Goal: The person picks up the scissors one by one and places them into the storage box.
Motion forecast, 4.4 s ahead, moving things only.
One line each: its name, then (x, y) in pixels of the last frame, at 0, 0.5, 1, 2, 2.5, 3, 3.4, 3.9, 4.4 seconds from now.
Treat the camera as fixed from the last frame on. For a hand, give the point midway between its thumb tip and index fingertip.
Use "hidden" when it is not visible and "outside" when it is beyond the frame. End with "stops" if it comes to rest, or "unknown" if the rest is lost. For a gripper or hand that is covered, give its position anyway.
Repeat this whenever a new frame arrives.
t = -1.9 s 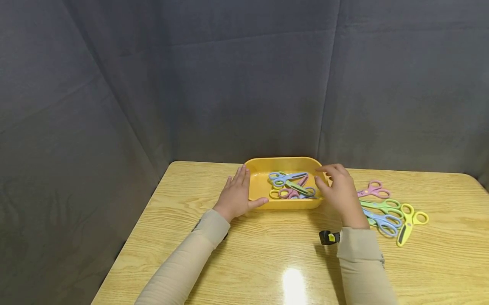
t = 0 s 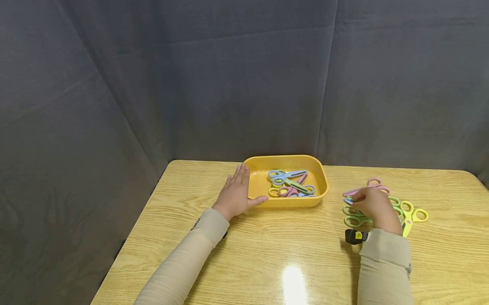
blue scissors: (358, 207) (357, 206) (357, 206) (359, 203) (364, 206) (361, 204) (358, 198) (358, 196) (355, 188)
right hand: (348, 201) (348, 202) (348, 202) (347, 195) (347, 189) (347, 182) (346, 178) (345, 174) (346, 168)

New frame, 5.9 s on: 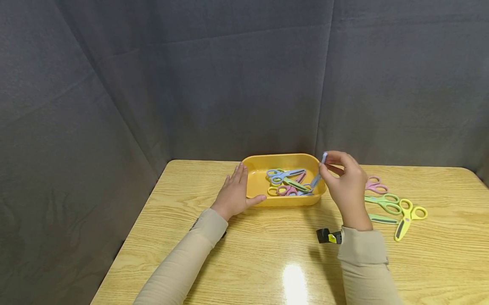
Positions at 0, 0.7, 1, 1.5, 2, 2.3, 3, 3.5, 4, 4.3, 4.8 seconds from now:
blue scissors: (318, 176) (304, 177) (296, 178) (286, 181) (283, 183) (281, 185) (277, 185) (274, 188) (269, 192) stops
right hand: (320, 160) (307, 165) (301, 168) (292, 173) (287, 173) (289, 173) (288, 175) (287, 178) (286, 185) stops

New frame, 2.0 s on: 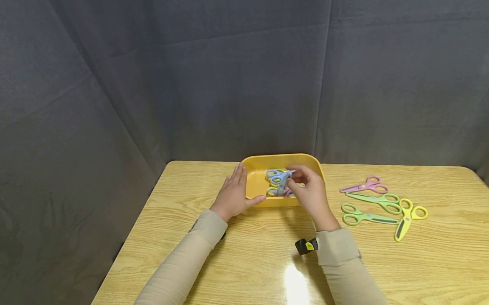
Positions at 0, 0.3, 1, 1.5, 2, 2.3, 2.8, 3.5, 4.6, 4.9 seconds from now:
blue scissors: (282, 184) (281, 185) (277, 186) (273, 189) (269, 193) stops
right hand: (287, 173) (288, 173) (287, 175) (287, 178) (285, 186) (286, 186) (285, 187) (286, 185) (315, 172) (327, 173)

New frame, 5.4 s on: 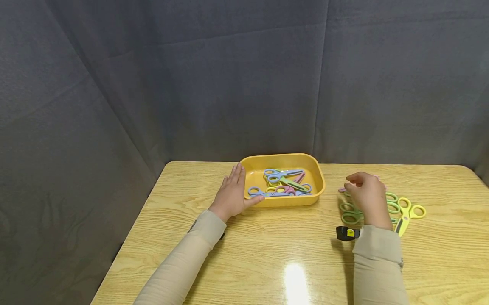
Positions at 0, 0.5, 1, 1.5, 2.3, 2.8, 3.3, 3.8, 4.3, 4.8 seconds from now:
light green scissors: (390, 202) (390, 202) (390, 202) (390, 202) (386, 203) (387, 204) (381, 203) (379, 204) (372, 202) (364, 190)
right hand: (341, 179) (343, 188) (342, 191) (340, 195) (338, 193) (340, 194) (348, 196) (347, 196) (344, 191) (349, 178)

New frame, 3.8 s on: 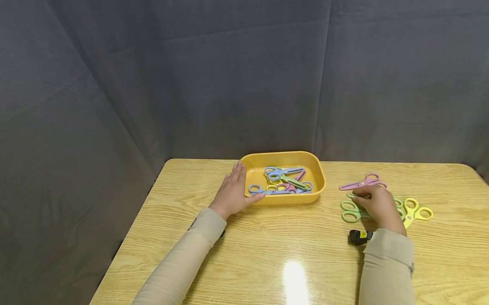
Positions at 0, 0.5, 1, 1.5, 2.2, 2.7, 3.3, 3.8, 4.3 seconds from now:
light green scissors: (380, 202) (373, 200) (365, 189) (366, 180) (363, 182) (359, 177) (349, 167) (331, 163) (308, 166)
right hand: (348, 194) (345, 190) (350, 176) (358, 169) (360, 161) (359, 156) (353, 152) (335, 152) (313, 156)

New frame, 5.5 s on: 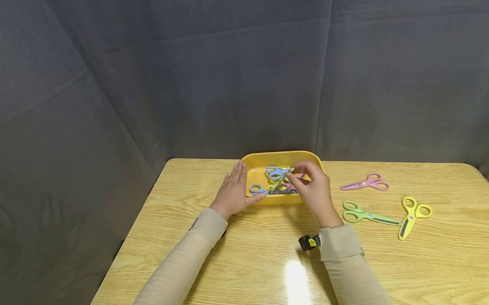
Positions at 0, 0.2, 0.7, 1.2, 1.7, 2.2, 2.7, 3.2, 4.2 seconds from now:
light green scissors: (280, 181) (274, 183) (269, 182) stops
right hand: (288, 171) (286, 173) (283, 177) (285, 183) (287, 182) (286, 182) (287, 182) (290, 177) (334, 167)

